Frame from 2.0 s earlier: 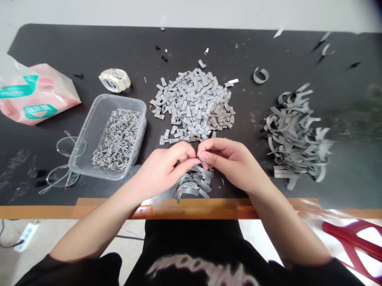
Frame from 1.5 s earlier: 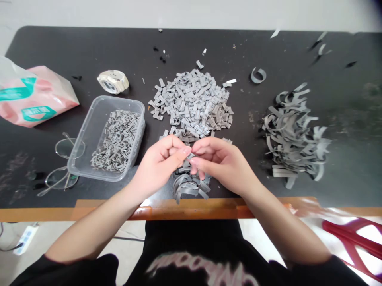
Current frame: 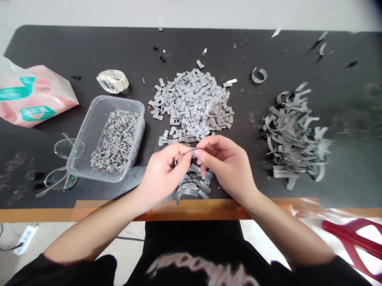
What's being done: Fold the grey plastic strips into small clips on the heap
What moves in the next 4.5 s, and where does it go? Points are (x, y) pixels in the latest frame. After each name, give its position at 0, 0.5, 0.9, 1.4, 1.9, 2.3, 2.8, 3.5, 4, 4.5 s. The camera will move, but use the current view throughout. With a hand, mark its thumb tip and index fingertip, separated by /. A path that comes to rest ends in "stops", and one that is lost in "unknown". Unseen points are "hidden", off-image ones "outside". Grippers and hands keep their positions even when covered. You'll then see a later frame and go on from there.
grey plastic strip: (193, 149) (193, 155) (192, 160) (200, 161) (195, 156) (195, 158) (193, 158) (194, 163) (196, 152) (195, 153)
handful of small grey buckles: hidden (177, 166) (172, 164) (173, 166) (174, 168) (175, 169) hidden hidden (185, 167) (184, 173)
left hand: (189, 154)/(194, 161) (193, 160)/(192, 163) (190, 160)/(188, 169) (198, 165)/(200, 166) (190, 161)/(192, 165) (192, 163)/(190, 174) (194, 162)/(193, 160) (193, 167)/(188, 171) (188, 166)/(194, 156) (188, 169)/(196, 162)
right hand: (193, 153)/(195, 151) (193, 153)/(194, 156) (193, 157)/(189, 157) (197, 155)/(204, 163) (195, 155)/(198, 157) (194, 160)/(196, 157) (194, 158)/(200, 162) (199, 157)/(208, 171) (197, 152)/(192, 149) (194, 163)/(193, 169)

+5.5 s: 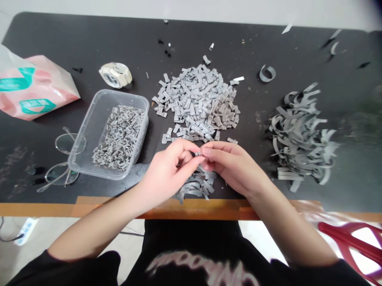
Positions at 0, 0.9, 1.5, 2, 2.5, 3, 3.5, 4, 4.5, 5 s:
grey plastic strip: (199, 153) (204, 149) (201, 151) (203, 151) (198, 155) (206, 155) (199, 158) (200, 160) (204, 162) (197, 152)
left hand: (201, 158)/(198, 154) (202, 147)/(203, 151) (205, 155)/(202, 149) (202, 156)/(203, 151) (198, 159)/(202, 155) (207, 160)/(207, 154) (205, 163)/(205, 158) (208, 165)/(209, 162) (207, 167)/(209, 159) (199, 153)/(198, 154)
right hand: (199, 152)/(199, 159) (206, 154)/(208, 156) (203, 159)/(205, 158) (204, 160)/(209, 154) (198, 160)/(205, 153) (211, 157)/(208, 155) (205, 163)/(208, 157) (201, 163)/(210, 155) (197, 176)/(195, 168) (212, 167)/(210, 157)

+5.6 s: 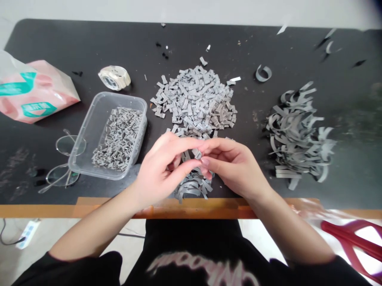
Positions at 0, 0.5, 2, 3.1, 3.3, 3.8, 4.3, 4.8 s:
grey plastic strip: (198, 153) (201, 156) (199, 159) (198, 161) (203, 154) (201, 155) (203, 164) (203, 156)
left hand: (195, 159)/(205, 149) (194, 158)/(199, 152) (201, 157)/(193, 160) (195, 161)/(195, 164) (194, 156)/(192, 155) (194, 158)/(193, 160) (201, 166)/(198, 168) (199, 162)/(197, 157)
right hand: (199, 164)/(201, 153) (200, 161)/(202, 155) (199, 157)/(200, 165) (193, 173)/(196, 162) (197, 165)/(201, 155) (197, 160)/(197, 155) (197, 174)/(195, 166) (201, 165)/(205, 157)

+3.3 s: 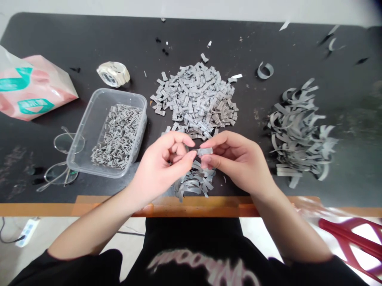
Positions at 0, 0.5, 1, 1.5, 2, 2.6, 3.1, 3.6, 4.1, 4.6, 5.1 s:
grey plastic strip: (205, 152) (202, 153) (205, 162) (204, 154) (201, 155) (200, 158) (201, 155) (208, 122) hidden hidden hidden
grey plastic strip: hidden hidden hidden hidden hidden hidden hidden hidden (187, 159) (194, 144) (195, 150)
left hand: (195, 154)/(193, 153) (196, 156)/(194, 158) (203, 164)/(200, 166) (201, 160)/(198, 155) (198, 160)/(192, 164) (202, 160)/(190, 164) (203, 156)/(186, 161) (188, 137)/(182, 142) (184, 138)/(183, 138) (196, 144)/(189, 148) (196, 145)/(190, 146)
right hand: (198, 163)/(202, 153) (198, 158)/(198, 153) (198, 172)/(197, 164) (202, 163)/(207, 155) (197, 162)/(196, 157) (197, 159)/(194, 157) (199, 160)/(191, 158) (208, 130)/(203, 117) (185, 159)/(182, 160) (193, 153)/(194, 154) (197, 163)/(198, 166)

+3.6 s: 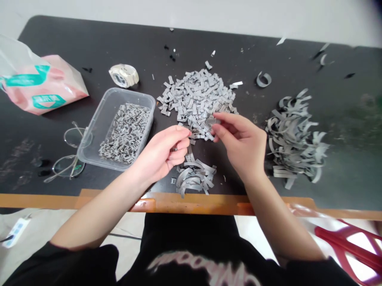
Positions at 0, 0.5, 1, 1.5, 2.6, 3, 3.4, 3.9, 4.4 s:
grey plastic strip: hidden (189, 157) (198, 142) (199, 147) (205, 146) (205, 151) (204, 147) (201, 146) (206, 146)
left hand: (193, 134)/(187, 138) (189, 135)/(188, 136) (201, 141)/(194, 145) (201, 142)/(195, 142) (199, 152)/(202, 151) (205, 157)/(205, 149) (199, 153)/(199, 151) (198, 151)/(198, 147) (204, 152)/(201, 147)
right hand: (211, 129)/(207, 117) (188, 157)/(185, 158) (196, 150)/(197, 151) (200, 160)/(201, 163) (205, 146)/(209, 148) (203, 151)/(203, 150) (202, 147)/(201, 145) (204, 143)/(202, 141) (211, 149)/(209, 143)

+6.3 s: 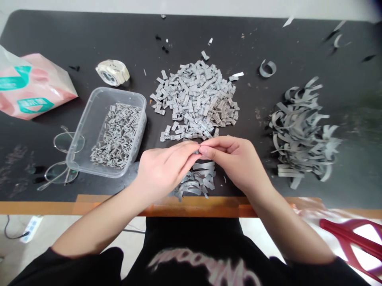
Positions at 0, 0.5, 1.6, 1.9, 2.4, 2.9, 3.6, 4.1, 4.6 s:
left hand: (196, 156)/(198, 147) (194, 154)/(196, 143) (196, 155)/(199, 148) (197, 158)/(201, 153) (197, 156)/(205, 151) (193, 151)/(197, 139) (198, 158)/(197, 155) (199, 159)/(197, 158) (197, 157)/(196, 159)
right hand: (196, 152)/(199, 149) (192, 157)/(193, 150) (203, 156)/(203, 151) (202, 158)/(203, 158) (200, 162)/(205, 149) (195, 158)/(199, 159) (195, 163)/(203, 151) (194, 160)/(203, 157) (196, 155)/(204, 156)

